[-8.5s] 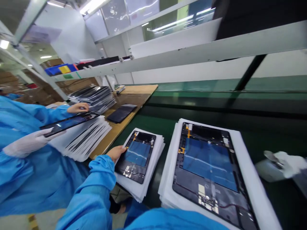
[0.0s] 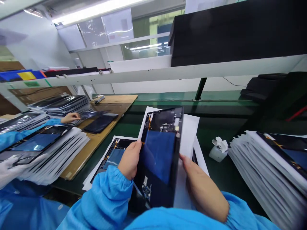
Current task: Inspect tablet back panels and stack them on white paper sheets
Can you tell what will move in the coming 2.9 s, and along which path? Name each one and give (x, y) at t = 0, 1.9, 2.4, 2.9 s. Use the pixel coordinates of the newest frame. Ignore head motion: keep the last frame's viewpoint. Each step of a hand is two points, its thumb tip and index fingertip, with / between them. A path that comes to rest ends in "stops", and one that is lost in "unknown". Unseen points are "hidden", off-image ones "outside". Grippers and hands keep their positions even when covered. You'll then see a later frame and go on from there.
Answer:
black tablet back panel with blue film on white sheet: (158, 157) (153, 165) (117, 163) (118, 156)
left hand: (142, 140)/(147, 144) (135, 149)/(137, 157) (102, 155)/(102, 162) (155, 148)/(153, 148)

